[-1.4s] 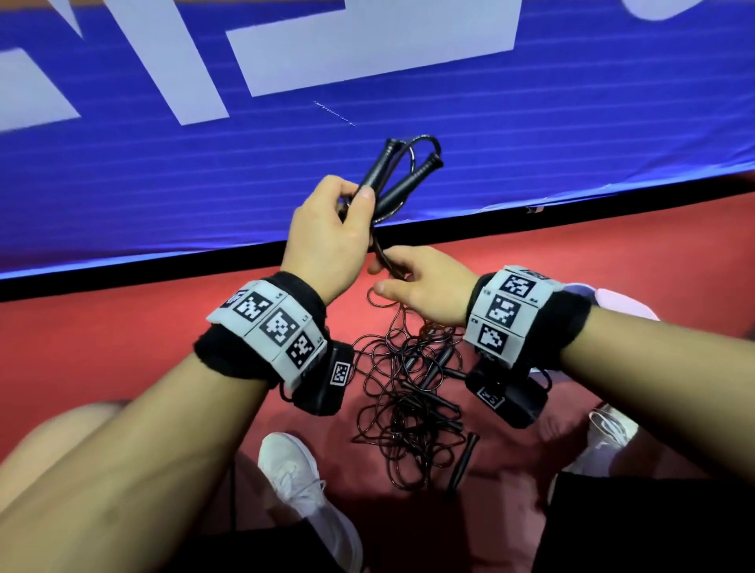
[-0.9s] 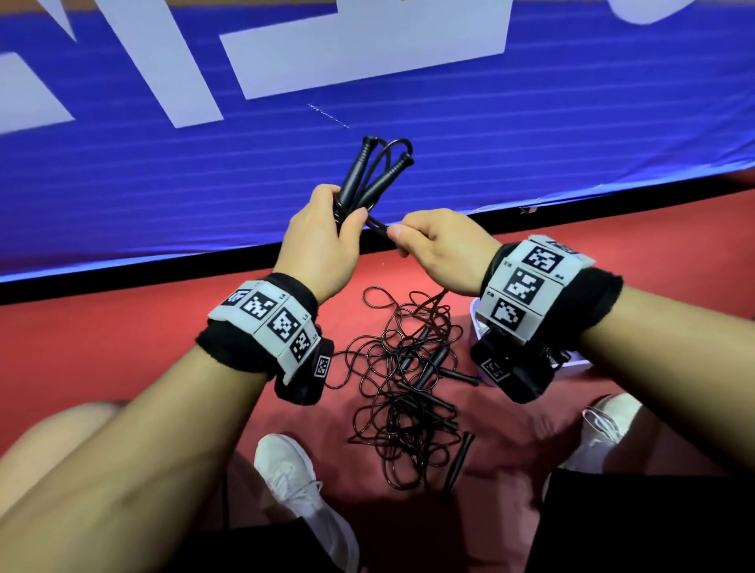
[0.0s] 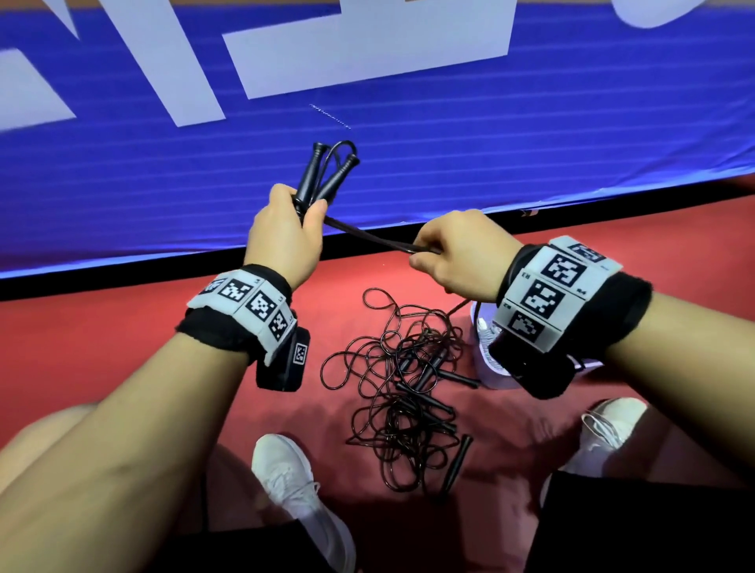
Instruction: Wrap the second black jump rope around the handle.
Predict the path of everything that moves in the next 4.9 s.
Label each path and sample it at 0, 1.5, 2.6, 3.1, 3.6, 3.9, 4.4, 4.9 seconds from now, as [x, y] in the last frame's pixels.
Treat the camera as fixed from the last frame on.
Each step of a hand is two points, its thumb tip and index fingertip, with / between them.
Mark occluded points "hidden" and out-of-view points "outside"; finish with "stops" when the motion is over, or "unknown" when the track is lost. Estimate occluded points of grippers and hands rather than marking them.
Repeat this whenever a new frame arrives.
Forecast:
black jump rope: [308, 200] [366, 205] [320, 203] [407, 259] [403, 240] [368, 214] [383, 199] [331, 204]
left hand: [319, 196]/[301, 201] [362, 196]/[361, 228] [328, 197]/[311, 200] [418, 265]/[402, 261] [425, 248]/[400, 251] [381, 214]/[362, 213] [398, 201]/[386, 190] [344, 204]/[323, 188]
right hand: [403, 254]/[411, 265] [376, 231]/[388, 277] [384, 241]/[389, 260] [417, 197]/[420, 217] [413, 238]/[409, 246] [384, 257]/[384, 276] [399, 261]/[380, 259] [381, 246]/[388, 259]

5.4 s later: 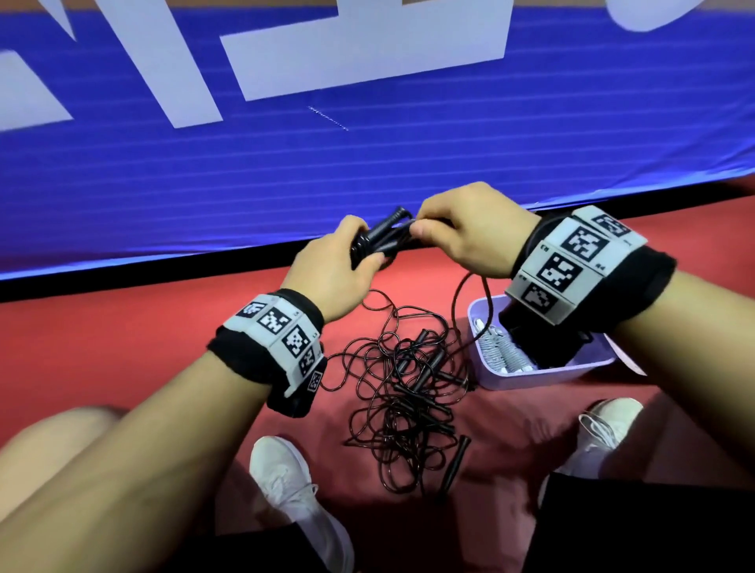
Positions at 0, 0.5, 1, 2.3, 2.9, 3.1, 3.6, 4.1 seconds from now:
black jump rope: [370, 242] [416, 258] [362, 218] [380, 255] [414, 274] [387, 235] [360, 218] [346, 212]
left hand: [381, 250]/[366, 234] [449, 272]/[428, 259] [379, 218]/[368, 208] [386, 264]/[373, 248] [442, 286]/[426, 273] [417, 242]/[398, 241] [383, 222]/[364, 228] [361, 213]/[350, 193]
right hand: [407, 222]/[415, 237] [416, 206]/[433, 230] [390, 259]/[388, 277] [416, 199]/[420, 221] [423, 196]/[428, 215] [412, 235]/[419, 245] [393, 260]/[384, 276] [393, 259]/[397, 280]

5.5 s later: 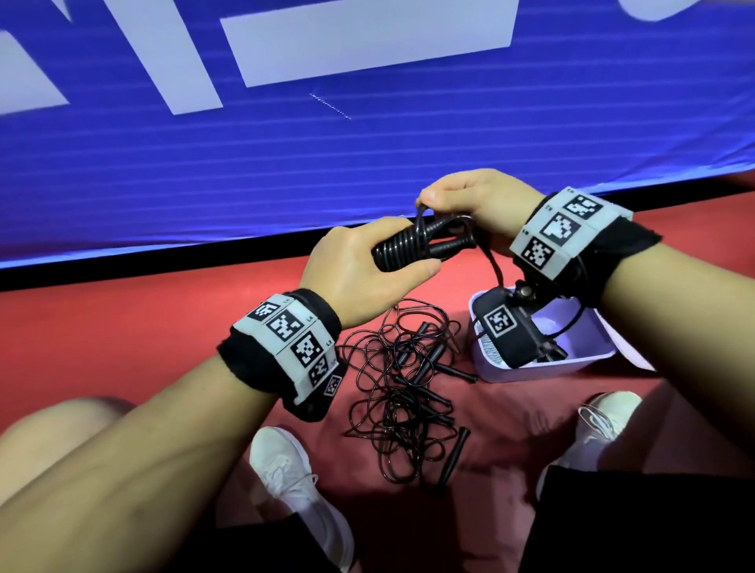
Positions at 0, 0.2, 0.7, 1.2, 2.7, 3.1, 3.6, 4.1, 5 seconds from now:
black jump rope: [406, 246] [392, 225] [361, 204] [375, 205] [400, 248] [406, 244] [382, 214] [378, 210] [394, 248]
left hand: [437, 260]/[423, 236] [425, 236]/[410, 224] [389, 205]/[369, 210] [403, 210]/[384, 205] [424, 259]/[408, 240] [438, 256]/[417, 249] [410, 222]/[374, 229] [400, 214]/[380, 203] [409, 259]/[394, 231]
right hand: [411, 197]/[425, 218] [412, 221]/[410, 229] [399, 246]/[390, 255] [399, 261]/[387, 260] [413, 216]/[420, 231] [409, 214]/[419, 223] [413, 228]/[402, 229] [406, 230]/[403, 252] [408, 215]/[413, 234]

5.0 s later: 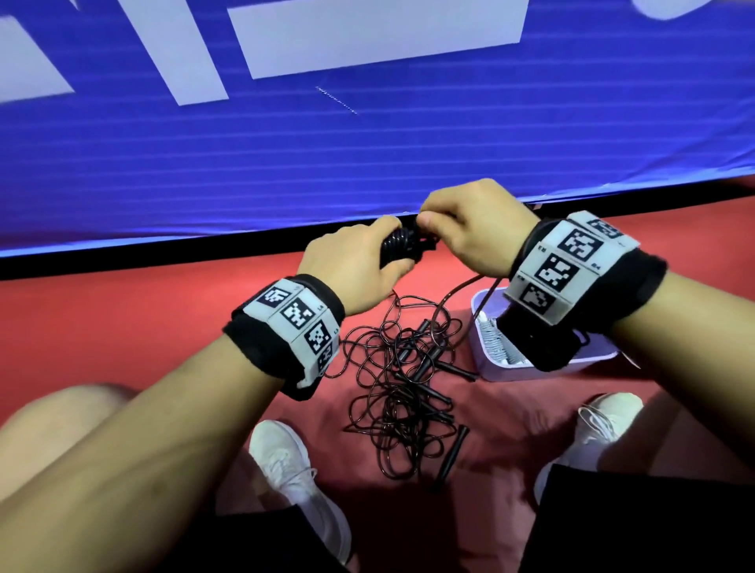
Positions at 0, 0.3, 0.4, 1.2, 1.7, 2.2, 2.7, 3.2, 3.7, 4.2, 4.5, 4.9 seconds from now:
black jump rope: [399, 243] [410, 245] [408, 240] [378, 198] [363, 202] [385, 238] [390, 259] [390, 292] [408, 264] [393, 219] [375, 212] [390, 217]
left hand: [413, 255]/[399, 226] [443, 257]/[407, 253] [439, 250]/[414, 246] [406, 196]/[389, 191] [385, 203]/[363, 195] [410, 251]/[380, 235] [416, 257]/[400, 264] [418, 269]/[392, 298] [448, 271]/[442, 270] [403, 192]/[415, 195] [381, 174]/[384, 202] [390, 195]/[384, 189]
right hand: [414, 211]/[419, 230] [420, 202]/[423, 224] [419, 195]/[420, 212] [413, 240]/[408, 248] [395, 243]/[401, 257] [405, 255]/[407, 271] [426, 204]/[432, 238] [383, 249]/[405, 133] [459, 181]/[453, 193] [430, 217]/[427, 221] [419, 225]/[411, 228] [422, 210]/[420, 221]

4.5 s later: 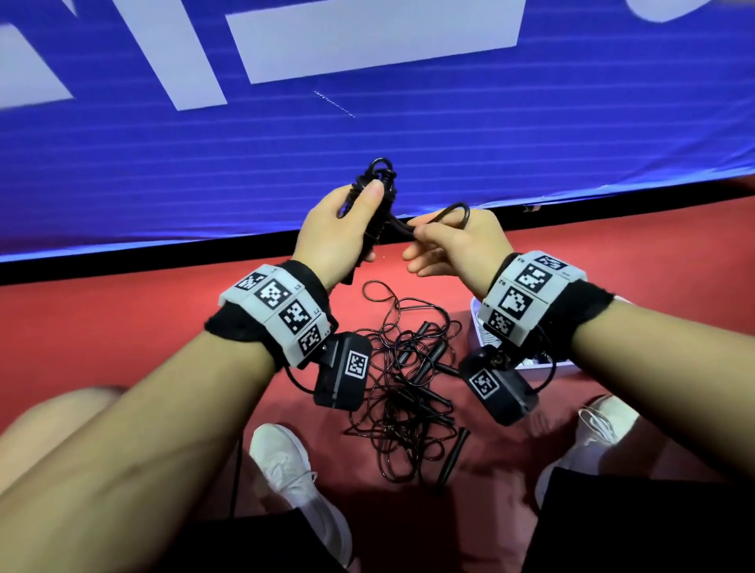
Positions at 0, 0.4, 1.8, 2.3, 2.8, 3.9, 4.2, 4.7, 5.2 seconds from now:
black jump rope: [373, 216] [388, 221] [392, 220] [392, 227] [391, 215] [396, 222] [393, 227] [397, 232] [391, 234]
left hand: [379, 178]/[382, 206] [388, 200]/[382, 193] [392, 193]/[383, 184] [402, 210]/[379, 191] [395, 209]/[383, 189] [391, 217]/[399, 197] [392, 213]/[392, 194] [404, 214]/[409, 197] [410, 223]/[395, 200]
right hand: [417, 229]/[409, 232] [420, 214]/[417, 224] [421, 211]/[397, 216] [427, 216]/[401, 210] [418, 208]/[403, 216] [416, 218]/[411, 232] [421, 219]/[410, 229] [417, 225]/[411, 237] [418, 217]/[422, 210]

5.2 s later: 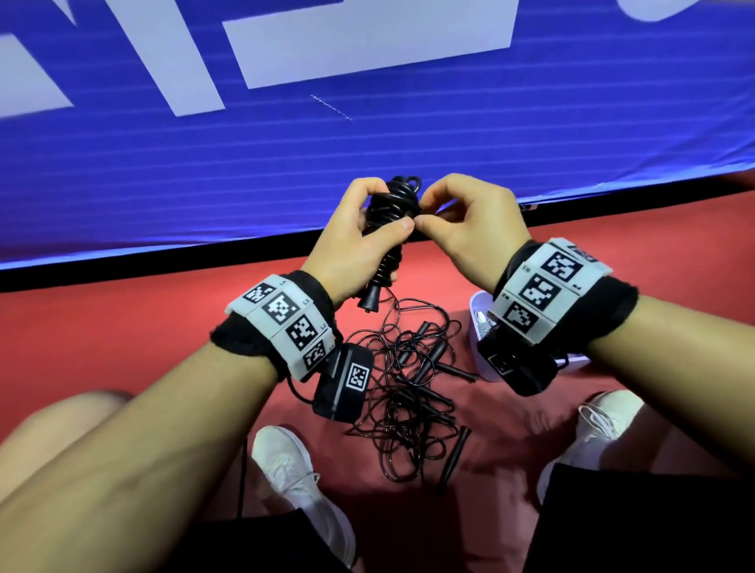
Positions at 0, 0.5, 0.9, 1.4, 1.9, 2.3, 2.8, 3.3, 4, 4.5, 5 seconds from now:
black jump rope: [388, 234] [392, 233] [387, 235] [390, 232] [390, 232] [390, 234] [399, 235] [403, 236] [462, 214] [462, 229] [512, 226]
left hand: [406, 223]/[391, 201] [413, 221]/[400, 197] [403, 214]/[400, 198] [408, 219]/[404, 195] [409, 218]/[407, 198] [407, 204]/[407, 197] [415, 200]/[413, 168] [412, 209]/[417, 182] [463, 206]/[465, 172] [451, 203]/[468, 171] [513, 206]/[516, 171]
right hand: [414, 217]/[418, 210] [419, 214]/[421, 212] [409, 228]/[414, 215] [411, 224]/[420, 214] [412, 216]/[424, 219] [426, 193]/[421, 195] [425, 201]/[414, 202] [434, 202]/[427, 202] [491, 195]/[474, 192] [503, 194]/[507, 165] [521, 222]/[538, 197]

